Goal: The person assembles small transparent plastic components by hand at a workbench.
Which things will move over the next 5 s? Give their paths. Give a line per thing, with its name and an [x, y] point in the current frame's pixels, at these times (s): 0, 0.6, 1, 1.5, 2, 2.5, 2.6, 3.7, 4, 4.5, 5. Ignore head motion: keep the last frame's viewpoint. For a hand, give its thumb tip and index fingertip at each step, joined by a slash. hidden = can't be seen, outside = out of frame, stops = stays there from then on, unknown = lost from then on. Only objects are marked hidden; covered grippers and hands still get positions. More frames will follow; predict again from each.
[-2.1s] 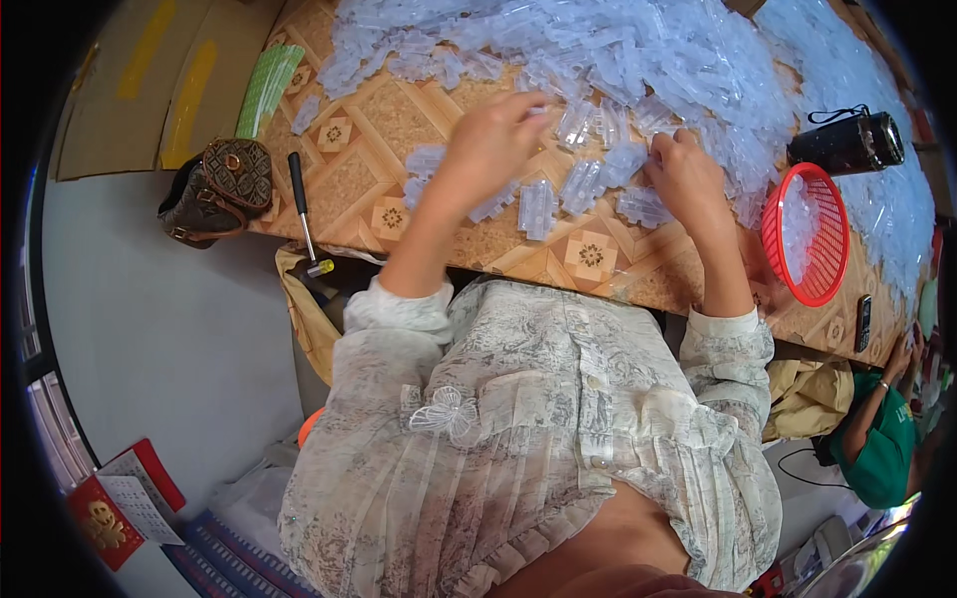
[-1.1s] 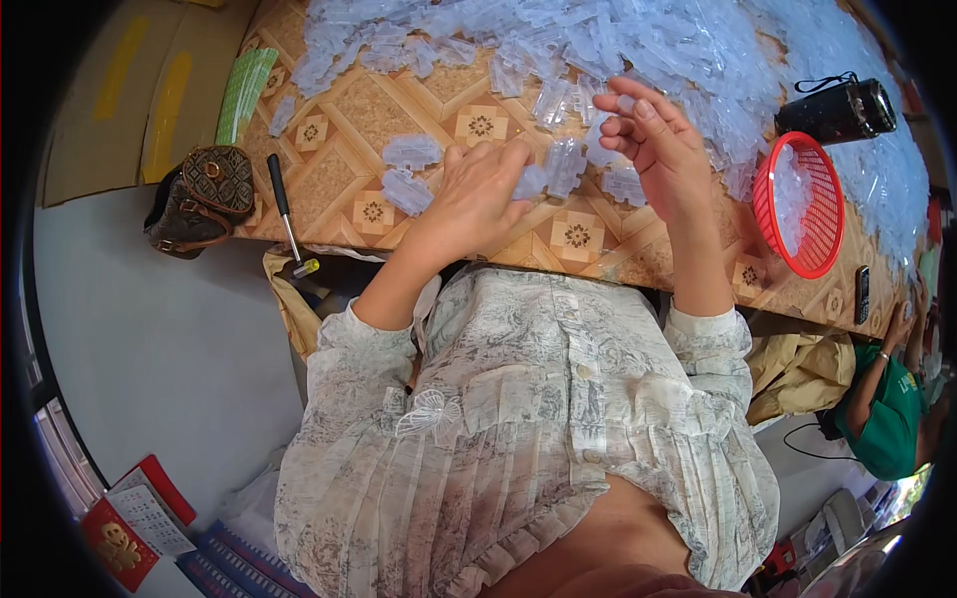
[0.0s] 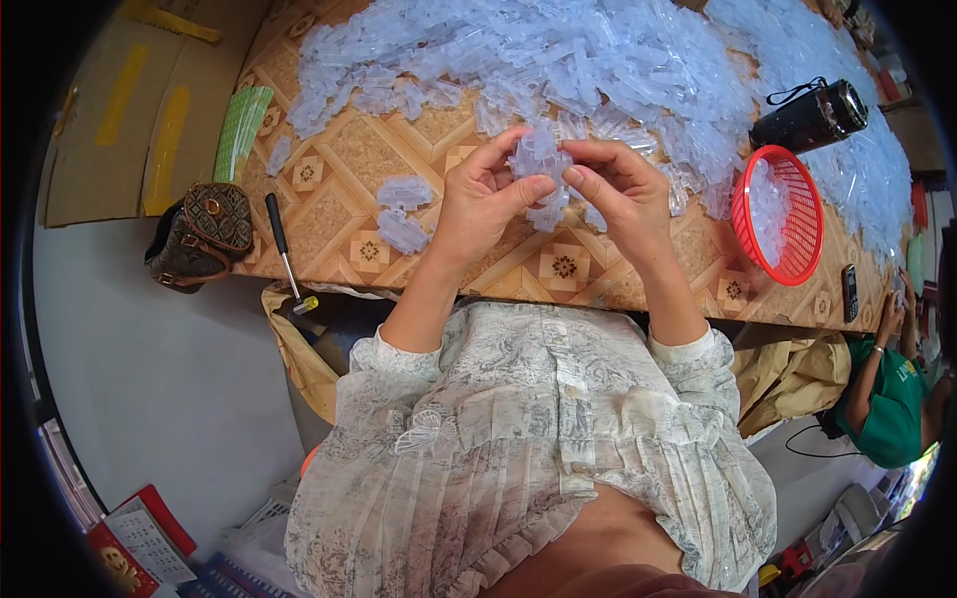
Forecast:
clear plastic assembly: [538, 155] [583, 176] [589, 179] [518, 172] [505, 180] stops
clear plastic assembly: [457, 225] [457, 225] [457, 225] [457, 225] [457, 225] [463, 210] [472, 183] [522, 149] [537, 152] [559, 169] [551, 175]
small round clear cap: hidden hidden hidden hidden [646, 149] [570, 163] [564, 162] hidden hidden hidden hidden
left hand: [547, 182]/[532, 130] [587, 204]/[582, 163] [588, 204]/[583, 161] [521, 173]/[501, 139] [452, 193]/[446, 162] [469, 228]/[460, 188] [484, 202]/[470, 171] [537, 160]/[507, 123] [548, 166]/[528, 126] [578, 190]/[548, 140] [556, 163]/[544, 132]
right hand: [571, 172]/[566, 146] [614, 91]/[540, 131] [623, 97]/[542, 128] [646, 171]/[651, 156] [645, 144]/[637, 140] [571, 162]/[553, 144] [564, 161]/[549, 143] [553, 171]/[561, 120] [591, 107]/[557, 112] [561, 118]/[532, 142] [565, 117]/[532, 144]

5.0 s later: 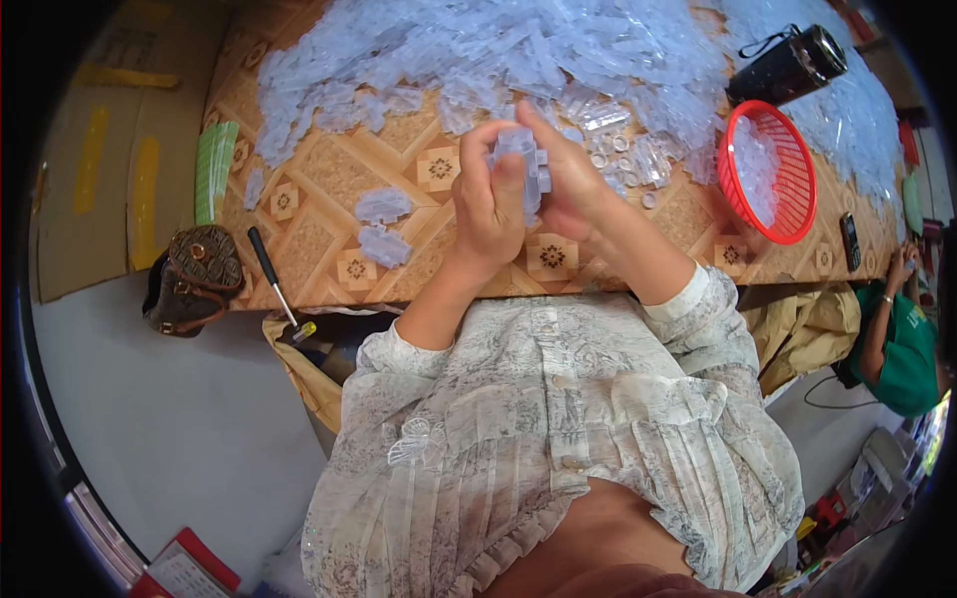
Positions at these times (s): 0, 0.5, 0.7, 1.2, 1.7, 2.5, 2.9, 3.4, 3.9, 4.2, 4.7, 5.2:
clear plastic assembly: [517, 167] [500, 132] [494, 121] stops
clear plastic assembly: [383, 205] [383, 205] [383, 205] [383, 203] [380, 172] [527, 140] [512, 137] [511, 134] [520, 137] [531, 139] [557, 162] [491, 138]
left hand: [517, 156]/[503, 125] [506, 137]/[465, 107] [442, 153]/[419, 125] [390, 212]/[379, 190] [393, 182]/[377, 159] [512, 119]/[533, 110] [511, 126]/[504, 106] [523, 138]/[490, 108] [535, 149]/[515, 106] [536, 150]/[531, 121] [562, 166]/[543, 128] [495, 139]/[475, 114]
right hand: [524, 105]/[494, 138] [631, 143]/[639, 134] [629, 143]/[635, 132] [624, 141]/[629, 133] [618, 143]/[624, 132] [562, 136]/[556, 114] [546, 150]/[546, 120] [554, 144]/[541, 126] [558, 152]/[550, 135] [606, 89]/[552, 101] [578, 72]/[515, 125] [585, 98]/[567, 94]

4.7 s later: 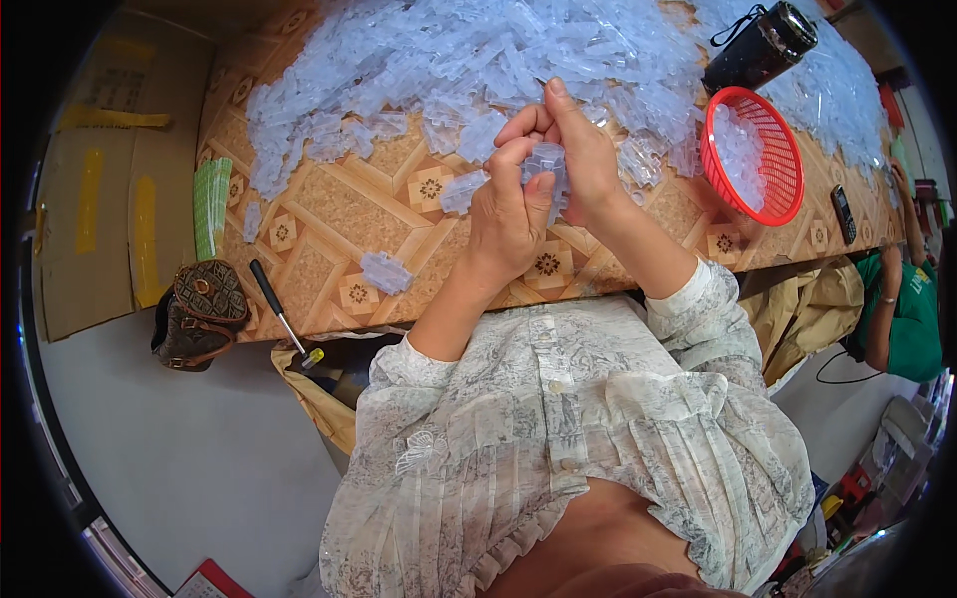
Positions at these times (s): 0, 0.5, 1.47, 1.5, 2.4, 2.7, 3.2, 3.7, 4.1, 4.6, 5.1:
clear plastic assembly: [464, 191] [464, 191] [464, 191] [464, 191] [464, 191] [464, 191] [464, 191] [464, 191] [464, 191] [464, 191] [427, 195]
clear plastic assembly: [544, 172] [480, 154] [415, 198] [415, 198] [415, 198] [415, 198] [415, 198] [415, 198] hidden hidden hidden
clear plastic assembly: [384, 272] [384, 272] [388, 268] [388, 268] [459, 172] [470, 171] [491, 170] [514, 157] [419, 181] hidden hidden
clear plastic assembly: [518, 209] [518, 209] [518, 209] [518, 209] [518, 209] [518, 209] [518, 209] [518, 209] [518, 209] [518, 209] [442, 237]
small round clear cap: hidden hidden [629, 134] [625, 136] [497, 180] [498, 182] [517, 188] hidden hidden hidden hidden
left hand: [549, 175]/[528, 140] [483, 155]/[462, 131] [379, 269]/[354, 271] [389, 270]/[360, 272] [458, 183]/[451, 142] [469, 180]/[470, 139] [478, 154]/[474, 131] [511, 162]/[496, 136] [424, 170]/[417, 156] [488, 210]/[439, 149] [421, 232]/[406, 198]
right hand: [557, 82]/[502, 139] [567, 107]/[550, 103] [626, 142]/[613, 122] [624, 143]/[608, 121] [504, 182]/[488, 166] [507, 179]/[501, 167] [519, 99]/[468, 127] [534, 102]/[491, 138] [500, 145]/[496, 119] [541, 221]/[525, 165] [468, 252]/[453, 209]

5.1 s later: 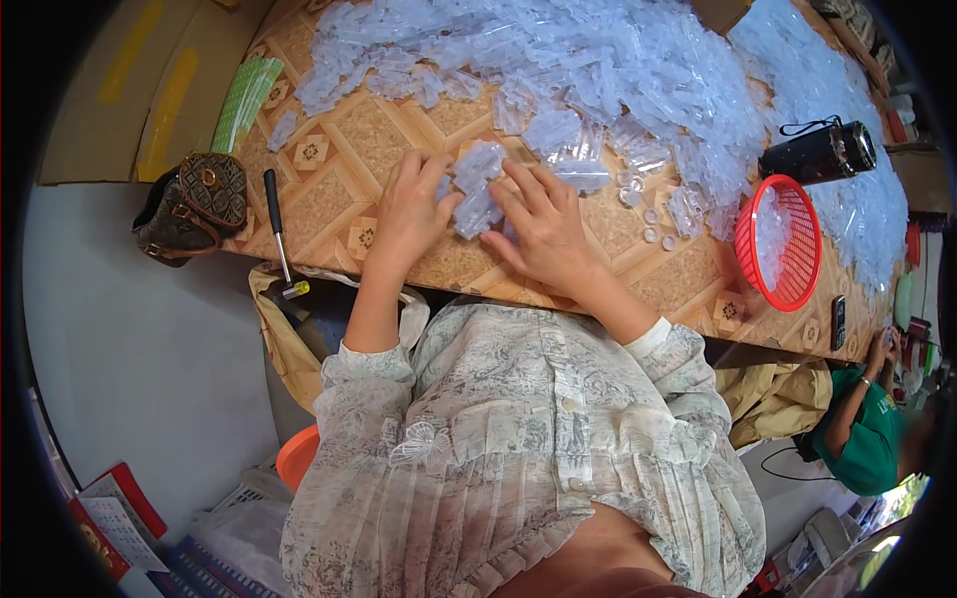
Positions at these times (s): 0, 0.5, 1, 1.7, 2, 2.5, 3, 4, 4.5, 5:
small hammer with black grip: [277, 230] [277, 230] [277, 230] [277, 230] [277, 230] [277, 230] [290, 234] [286, 188] stops
clear plastic assembly: [478, 166] [472, 150] [438, 147] hidden hidden hidden hidden hidden hidden hidden
clear plastic assembly: [477, 212] [470, 198] [443, 190] hidden hidden hidden hidden hidden hidden hidden
clear plastic assembly: hidden [532, 224] [480, 216] hidden hidden hidden hidden hidden hidden hidden
bunch of clear plastic assemblies: hidden hidden [457, 188] [424, 150] [396, 183] [332, 297] [349, 307] hidden hidden hidden
left hand: [454, 200]/[454, 162] [470, 205]/[445, 129] [447, 223]/[451, 161] [425, 162]/[408, 124] [393, 185]/[377, 169] [336, 306]/[315, 294] [295, 290]/[282, 281] [292, 192]/[277, 179] [474, 162]/[469, 131] [536, 148]/[538, 111]
right hand: [495, 236]/[499, 189] [535, 253]/[554, 173] [491, 240]/[471, 168] [418, 173]/[404, 121] [400, 186]/[381, 155] [340, 333]/[321, 287] [358, 337]/[325, 276] [407, 196]/[391, 192] [644, 181]/[640, 162] [583, 147]/[587, 122]

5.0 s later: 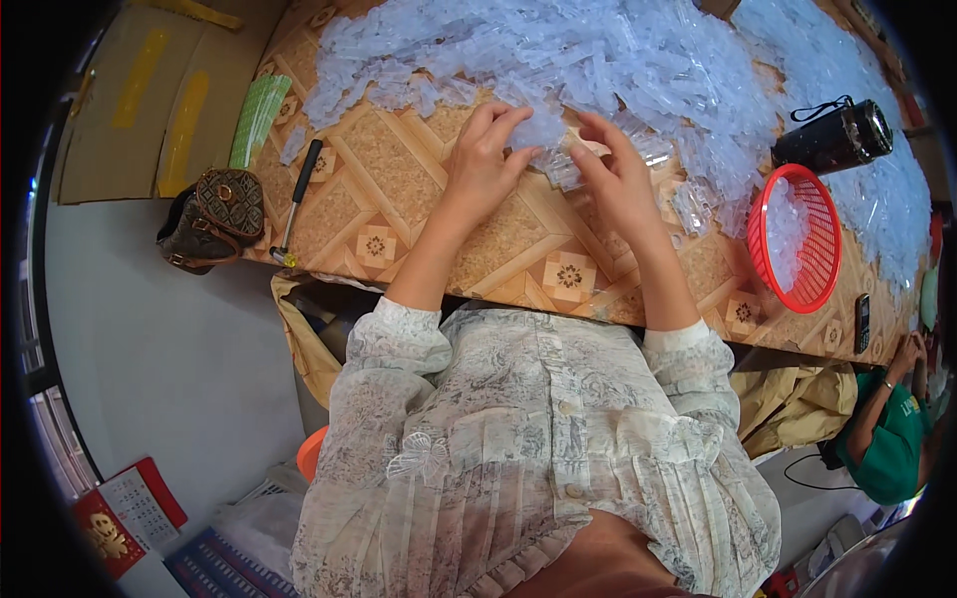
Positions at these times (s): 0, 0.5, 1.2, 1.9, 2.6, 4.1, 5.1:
clear plastic assembly: [535, 132] [531, 145] [489, 187] [419, 232] [355, 292] hidden hidden
clear plastic shell piece: hidden hidden hidden hidden hidden [582, 139] [523, 129]
left hand: [529, 150]/[528, 112] [529, 171]/[511, 123] [487, 195]/[478, 171] [431, 242]/[404, 228] [371, 294]/[351, 294] [581, 174]/[566, 136] [494, 115]/[517, 105]
right hand: [574, 146]/[580, 120] [554, 155]/[549, 124] [586, 171]/[589, 137] [554, 183]/[558, 151] [551, 180]/[547, 164] [595, 136]/[585, 125] [591, 164]/[589, 141]

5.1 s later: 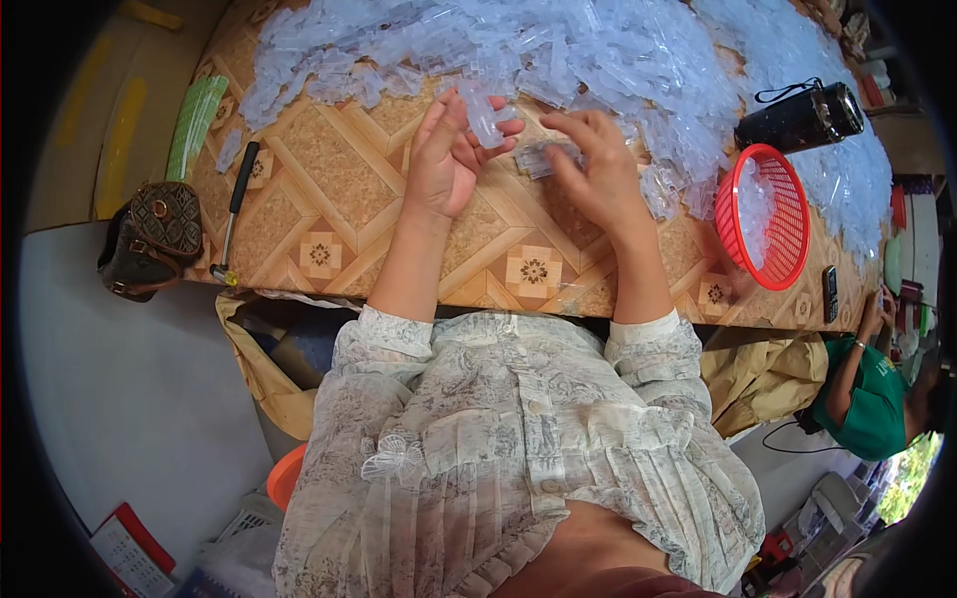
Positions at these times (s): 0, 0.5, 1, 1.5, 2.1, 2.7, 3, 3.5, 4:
clear plastic shell piece: [481, 114] [503, 122] [522, 126] [532, 128] [502, 112] hidden hidden hidden hidden
clear plastic shell piece: [544, 157] [583, 131] [538, 126] [541, 126] [568, 105] hidden hidden hidden hidden
clear plastic shell piece: hidden hidden hidden hidden hidden hidden [524, 76] [570, 111] [558, 91]
left hand: [451, 99]/[474, 88] [483, 111]/[490, 89] [513, 117]/[513, 93] [512, 118]/[517, 94] [516, 130]/[486, 85] [566, 69]/[537, 44] [518, 70]/[523, 52] [567, 119]/[560, 93] [546, 111]/[528, 80]
right hand: [555, 149]/[553, 124] [557, 144]/[586, 121] [553, 138]/[545, 110] [558, 138]/[544, 113] [563, 133]/[577, 94] [614, 114]/[616, 90] [607, 115]/[612, 92] [585, 123]/[615, 89] [587, 119]/[624, 87]

